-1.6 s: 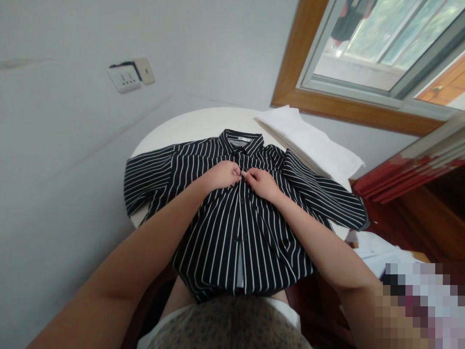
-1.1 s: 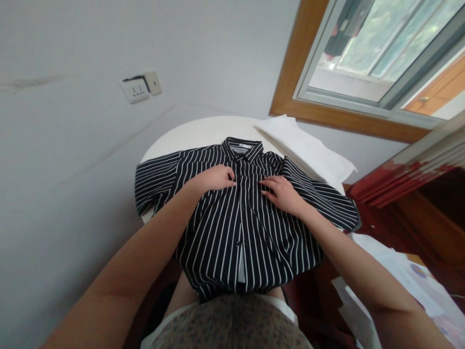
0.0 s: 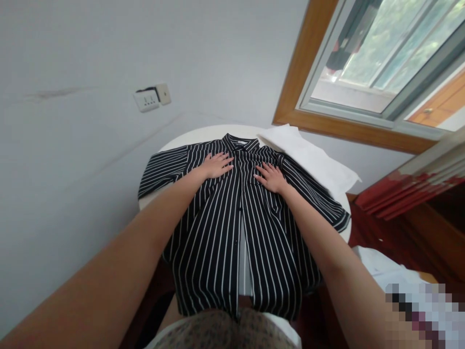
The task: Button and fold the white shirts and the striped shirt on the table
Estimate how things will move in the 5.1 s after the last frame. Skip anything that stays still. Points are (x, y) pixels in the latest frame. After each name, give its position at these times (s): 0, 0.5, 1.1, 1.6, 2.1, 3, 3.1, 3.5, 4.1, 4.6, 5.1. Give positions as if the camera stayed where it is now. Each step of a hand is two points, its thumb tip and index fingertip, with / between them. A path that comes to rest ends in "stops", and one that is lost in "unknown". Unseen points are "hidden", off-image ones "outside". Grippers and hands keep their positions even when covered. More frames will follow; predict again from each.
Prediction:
left hand: (232, 167)/(233, 158) (233, 168)/(237, 168) (240, 179)/(240, 180) (245, 188)/(242, 187) (245, 188)/(239, 188) (244, 181)/(240, 186) (244, 182)/(240, 187) (244, 179)/(241, 185) stops
right hand: (255, 176)/(257, 167) (245, 179)/(247, 179) (250, 188)/(248, 188) (253, 184)/(252, 184) (251, 183)/(250, 185) (250, 179)/(249, 183) (250, 178)/(249, 181) (248, 182)/(247, 186) stops

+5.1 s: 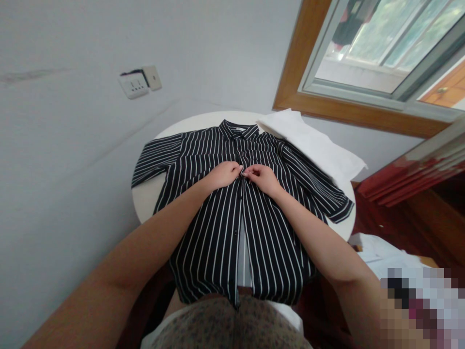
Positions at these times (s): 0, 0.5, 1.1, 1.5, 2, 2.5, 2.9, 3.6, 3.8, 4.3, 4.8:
left hand: (241, 167)/(239, 177) (242, 168)/(240, 175) (241, 167)/(239, 175) (240, 169)/(239, 175) (240, 171)/(238, 176) (233, 179)/(233, 169) (233, 169)/(233, 159) (237, 170)/(234, 174) (242, 181)/(238, 182) (241, 185)/(237, 181) (240, 185)/(236, 183)
right hand: (244, 174)/(244, 175) (243, 174)/(243, 175) (245, 167)/(246, 176) (244, 166)/(246, 176) (244, 166)/(245, 176) (253, 194)/(254, 176) unknown

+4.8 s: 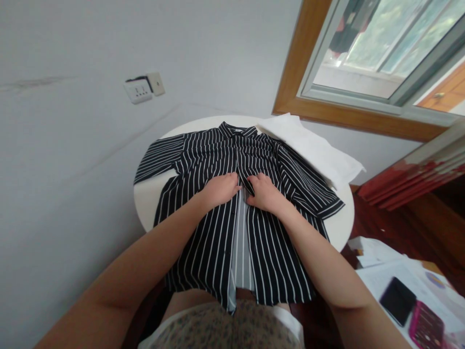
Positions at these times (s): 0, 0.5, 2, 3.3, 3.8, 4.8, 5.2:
left hand: (240, 187)/(236, 185) (239, 187)/(234, 186) (241, 180)/(236, 188) (239, 181)/(236, 189) (237, 181)/(235, 190) (238, 187)/(236, 188) (230, 175)/(230, 172)
right hand: (249, 197)/(248, 182) (250, 188)/(248, 183) (244, 184)/(245, 183) (243, 185)/(242, 183) (241, 186)/(240, 184) (242, 184)/(242, 188) (255, 177)/(251, 176)

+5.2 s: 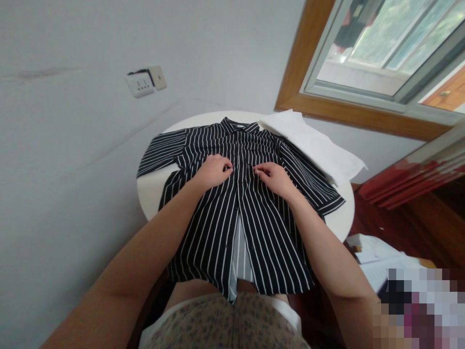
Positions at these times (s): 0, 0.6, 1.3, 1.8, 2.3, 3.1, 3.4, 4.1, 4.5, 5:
black and white striped shirt: (240, 182) (240, 176) stops
left hand: (232, 170)/(232, 168) (233, 164)/(227, 156) (233, 168)/(233, 169) (239, 185)/(235, 183) (242, 185)/(232, 189) (238, 175)/(234, 184) stops
right hand: (257, 172)/(253, 171) (248, 173)/(256, 161) (250, 172)/(247, 169) (243, 190)/(246, 186) (249, 188)/(247, 189) (244, 180)/(242, 181) (244, 179)/(242, 182) (243, 180)/(242, 182) (244, 181)/(242, 182) (240, 184)/(242, 181)

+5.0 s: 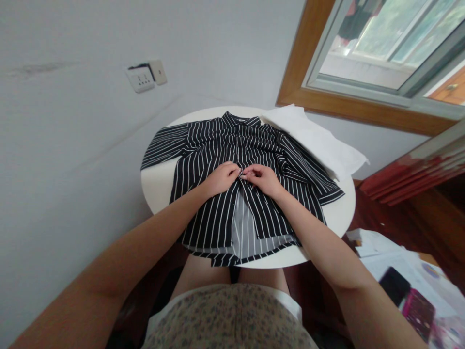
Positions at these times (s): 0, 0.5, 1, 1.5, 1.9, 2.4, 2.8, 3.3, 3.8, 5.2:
black and white striped shirt: (241, 167) (241, 166) (241, 166) (241, 166) (241, 166) (239, 166) (239, 166) (239, 166) (239, 171) (239, 178)
left hand: (239, 170)/(238, 178) (244, 171)/(237, 179) (241, 171)/(235, 178) (240, 172)/(235, 177) (239, 175)/(235, 178) (236, 176)/(235, 179) (238, 175)/(236, 178) (237, 175)/(236, 177) (232, 187)/(233, 186) (236, 205)/(231, 208)
right hand: (241, 177)/(243, 174) (242, 177)/(243, 175) (239, 178)/(243, 176) (244, 172)/(244, 178) (245, 177)/(243, 178) (243, 179)/(242, 181) (242, 173)/(245, 182) (242, 170)/(246, 180) (256, 197)/(250, 198) (259, 209)/(256, 209)

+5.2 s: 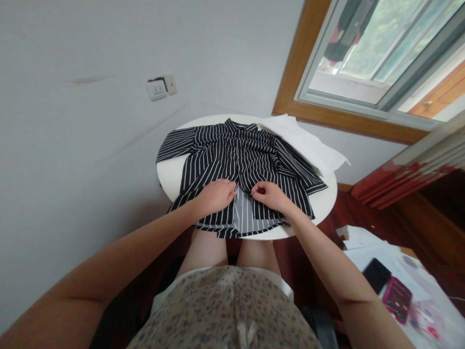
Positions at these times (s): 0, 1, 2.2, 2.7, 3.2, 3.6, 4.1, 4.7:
right hand: (254, 195)/(252, 196) (247, 195)/(243, 192) (246, 195)/(242, 192) (247, 191)/(242, 191) (241, 195)/(242, 191) (243, 193)/(243, 192) (242, 194)/(243, 194) (244, 191)/(241, 190)

